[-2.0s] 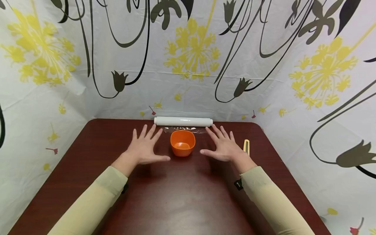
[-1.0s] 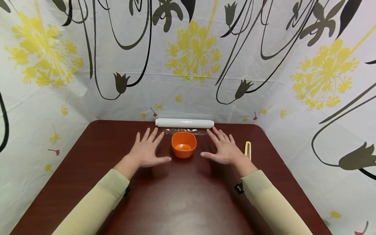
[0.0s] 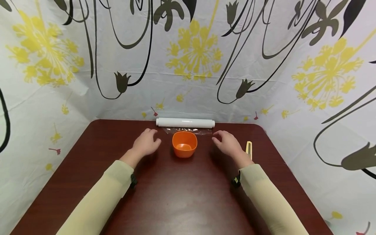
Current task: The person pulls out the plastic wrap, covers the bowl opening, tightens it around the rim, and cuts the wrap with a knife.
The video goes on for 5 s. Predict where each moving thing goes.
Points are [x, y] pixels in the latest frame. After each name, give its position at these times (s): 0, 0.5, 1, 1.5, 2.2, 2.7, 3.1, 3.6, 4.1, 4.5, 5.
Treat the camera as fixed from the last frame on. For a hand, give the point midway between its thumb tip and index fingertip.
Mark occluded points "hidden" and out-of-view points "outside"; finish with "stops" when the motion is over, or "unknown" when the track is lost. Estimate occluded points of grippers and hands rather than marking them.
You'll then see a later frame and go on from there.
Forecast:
left hand: [161, 136] [164, 134] [168, 134] [168, 132] [168, 133] [168, 132] [169, 129] [170, 126] [169, 124] [169, 119] [168, 116]
right hand: [216, 137] [215, 135] [214, 132] [212, 133] [212, 134] [212, 133] [211, 131] [209, 128] [209, 124] [209, 120] [209, 117]

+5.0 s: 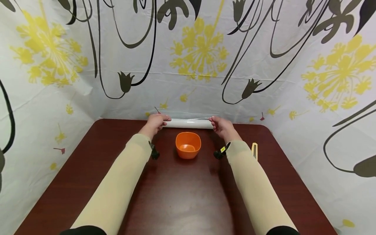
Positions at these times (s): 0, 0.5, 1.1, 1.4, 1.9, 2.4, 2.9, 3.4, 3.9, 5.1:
left hand: [172, 117] [172, 114] [171, 111] [171, 109] [171, 106] [170, 103] [170, 99] [169, 96] [169, 95] [167, 99]
right hand: [214, 117] [216, 114] [217, 111] [218, 109] [219, 105] [221, 101] [223, 97] [224, 94] [227, 95] [231, 107]

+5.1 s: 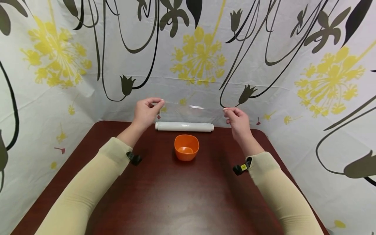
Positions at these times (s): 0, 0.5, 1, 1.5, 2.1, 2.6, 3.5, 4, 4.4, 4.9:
left hand: [167, 102] [166, 110] [164, 119] [163, 125] [163, 129] [163, 134] [161, 153] [162, 159] [163, 161] [164, 162]
right hand: [228, 110] [227, 120] [227, 129] [228, 133] [228, 138] [230, 142] [224, 163] [221, 168] [218, 170] [216, 169]

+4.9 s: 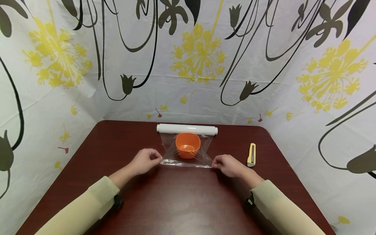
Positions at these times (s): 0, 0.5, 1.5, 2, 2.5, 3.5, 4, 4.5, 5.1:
left hand: [165, 160] [166, 157] [171, 144] [174, 139] [177, 138] [178, 145] stops
right hand: [217, 166] [215, 162] [207, 147] [205, 141] [202, 141] [200, 147] stops

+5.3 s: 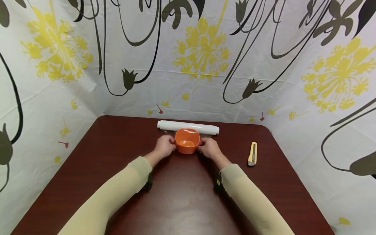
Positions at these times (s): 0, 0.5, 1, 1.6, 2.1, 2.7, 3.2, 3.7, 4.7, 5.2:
white roll of plastic wrap: [189, 126] [189, 126] [189, 126] [189, 126] [191, 128] [194, 133] [195, 134] [195, 134] [195, 135] [199, 137]
left hand: [179, 146] [179, 145] [178, 144] [181, 145] [186, 146] stops
right hand: [202, 148] [202, 150] [202, 150] [199, 150] [199, 152] [193, 156] [190, 156] [210, 141] [207, 136] [212, 140]

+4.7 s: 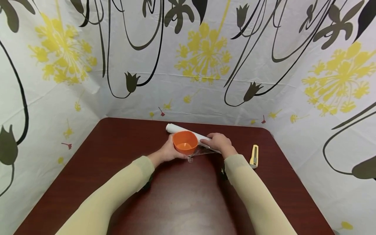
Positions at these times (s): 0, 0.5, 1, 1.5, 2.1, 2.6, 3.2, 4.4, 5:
white roll of plastic wrap: [196, 137] [201, 139] [208, 143] [212, 148] [211, 149] [212, 150] stops
right hand: [208, 139] [213, 142] [216, 149] [217, 153] [218, 147] [216, 147] [218, 147] [218, 146] [219, 143]

